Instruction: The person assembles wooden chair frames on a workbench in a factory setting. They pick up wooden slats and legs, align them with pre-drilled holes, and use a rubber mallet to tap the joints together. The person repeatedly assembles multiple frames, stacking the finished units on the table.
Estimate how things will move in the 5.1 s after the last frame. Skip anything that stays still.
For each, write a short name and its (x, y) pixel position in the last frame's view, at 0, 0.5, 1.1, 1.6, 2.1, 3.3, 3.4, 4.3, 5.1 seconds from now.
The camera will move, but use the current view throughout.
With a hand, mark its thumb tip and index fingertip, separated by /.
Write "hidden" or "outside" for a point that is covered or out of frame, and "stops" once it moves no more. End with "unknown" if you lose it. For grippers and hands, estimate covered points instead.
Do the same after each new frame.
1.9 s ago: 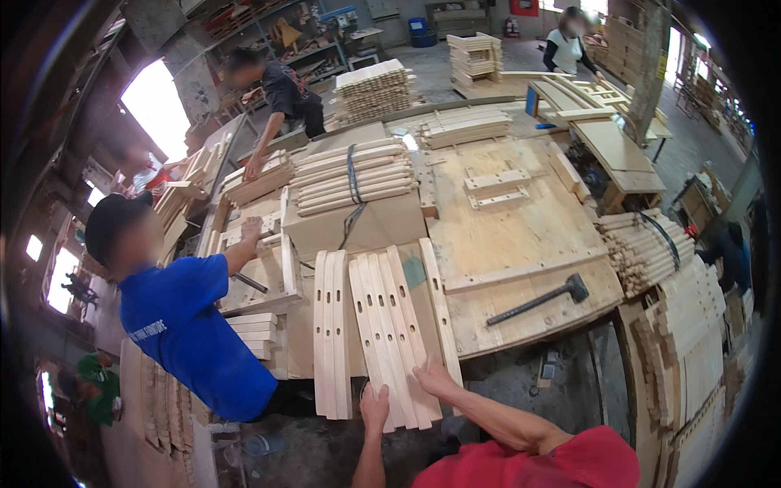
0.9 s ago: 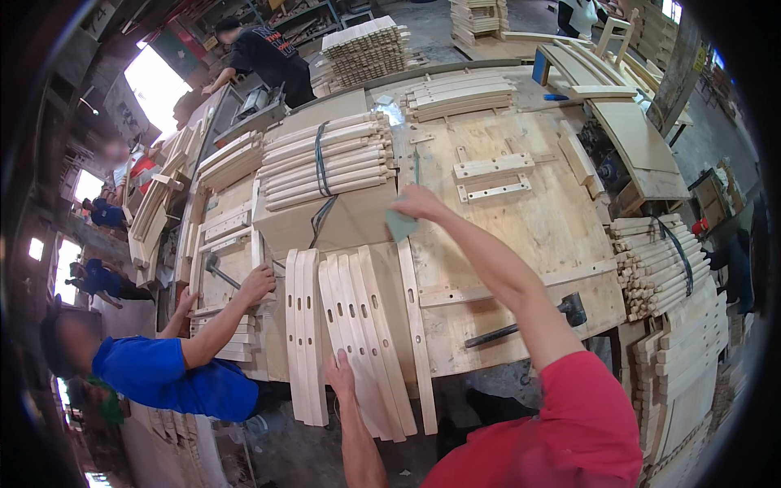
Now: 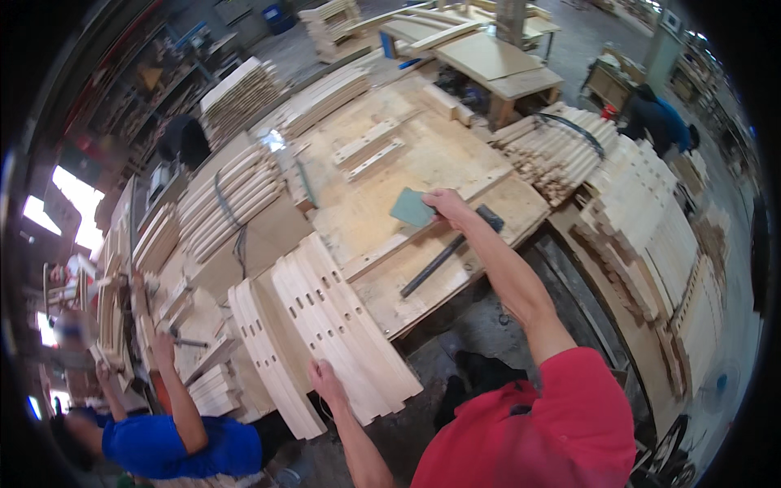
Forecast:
bunch of slotted wooden chair legs: (338, 329) hidden hidden hidden (321, 335) stops
bunch of curved slotted wooden chair legs: hidden hidden (686, 306) (674, 320) (676, 336) (659, 341) (660, 340) (679, 334) (511, 89)
left hand: (319, 360)/(316, 358) (452, 331)/(439, 312) (667, 327)/(659, 314) (649, 348)/(642, 340) (660, 354)/(652, 346) (643, 351)/(632, 351) (642, 355)/(631, 354) (650, 369)/(642, 359) (519, 115)/(516, 119)
right hand: (417, 195)/(416, 198) (512, 315)/(520, 291) (679, 351)/(661, 353) (662, 373)/(649, 373) (653, 388)/(648, 377) (641, 386)/(633, 374) (641, 386)/(635, 373) (660, 398)/(656, 380) (549, 119)/(537, 125)

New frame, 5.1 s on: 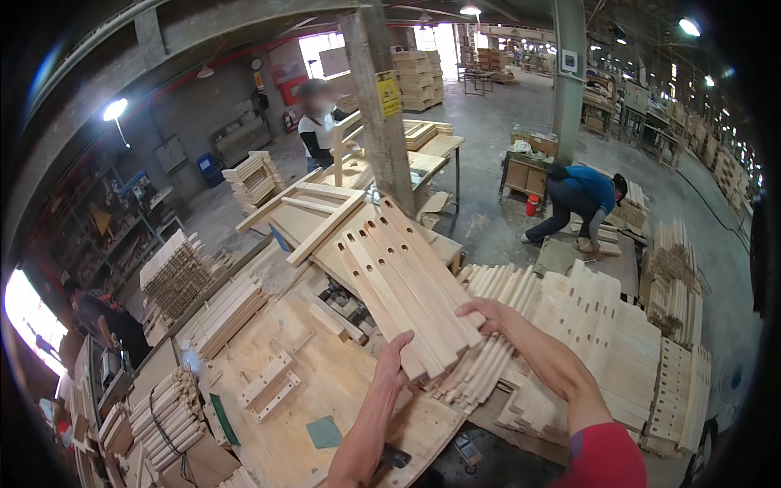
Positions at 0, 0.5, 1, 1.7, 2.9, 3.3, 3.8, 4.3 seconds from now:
bunch of curved slotted wooden chair legs: (405, 287) (401, 268) (382, 283) (363, 294) stops
curved slotted wooden chair leg: hidden hidden hidden (699, 396) (624, 319) (401, 258) (390, 240) hidden
left hand: (413, 331)/(416, 323) (404, 290)/(412, 301) (370, 327)/(360, 341) (607, 452)/(596, 433) outside/(513, 478) outside outside outside
right hand: (455, 314)/(446, 314) (451, 254)/(442, 266) (529, 279)/(529, 269) (675, 439)/(696, 435) (645, 410)/(631, 367) (430, 287)/(447, 275) (421, 242)/(427, 238) (388, 287)/(387, 263)

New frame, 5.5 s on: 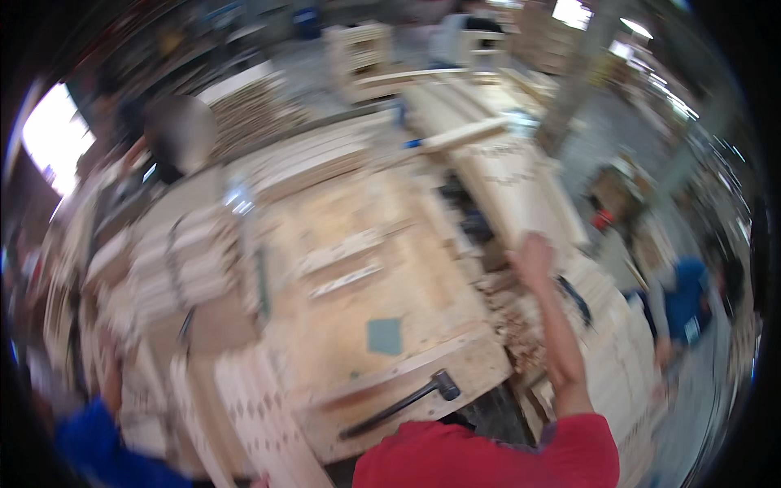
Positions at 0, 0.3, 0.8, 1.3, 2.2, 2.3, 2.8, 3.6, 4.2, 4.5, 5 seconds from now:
curved slotted wooden chair leg: hidden hidden (289, 302) (289, 300) (277, 311) (316, 291) (266, 311) (285, 310) (285, 310) (285, 304) (285, 299)
curved slotted wooden chair leg: (491, 205) (519, 213) (439, 239) (453, 255) (419, 253) (419, 253) (437, 277) (448, 265) (448, 265) (449, 274) (450, 265)
round wooden dowel rung: hidden hidden hidden hidden hidden hidden hidden (508, 339) (380, 275) (358, 291) (363, 287)
left hand: (248, 440)/(237, 442) (252, 457)/(240, 455) (311, 343)/(296, 331) (303, 336)/(287, 333) (306, 334)/(290, 334) (331, 324)/(314, 320) (282, 346)/(259, 339) (435, 349)/(423, 314) (347, 298)/(337, 283) (297, 344)/(281, 326) (302, 345)/(286, 327)
right hand: (510, 253)/(528, 239) (530, 255)/(540, 240) (448, 273)/(462, 264) (467, 291)/(483, 279) (248, 254)/(252, 261) (284, 258)/(288, 256) (466, 315)/(464, 312) (554, 365)/(580, 343) (423, 252)/(432, 270) (416, 261)/(434, 262) (316, 314)/(319, 306)

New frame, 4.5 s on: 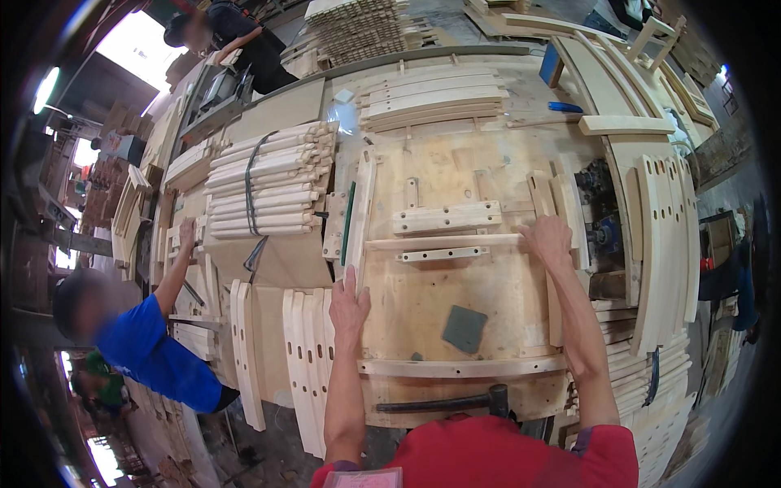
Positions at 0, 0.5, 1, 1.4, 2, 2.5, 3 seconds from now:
curved slotted wooden chair leg: (358, 242) (359, 235) (363, 228) (364, 224) (365, 224) (372, 219) (365, 217)
flat wooden cross slat: (433, 106) (433, 106) (433, 106) (433, 106) (433, 106) (441, 99) (466, 161)
right hand: (520, 228)/(538, 234) (392, 257)/(397, 249) (395, 257)/(397, 243) (393, 259)/(395, 247) (395, 258)/(394, 244) (455, 103)/(446, 89) (480, 168)/(463, 147)

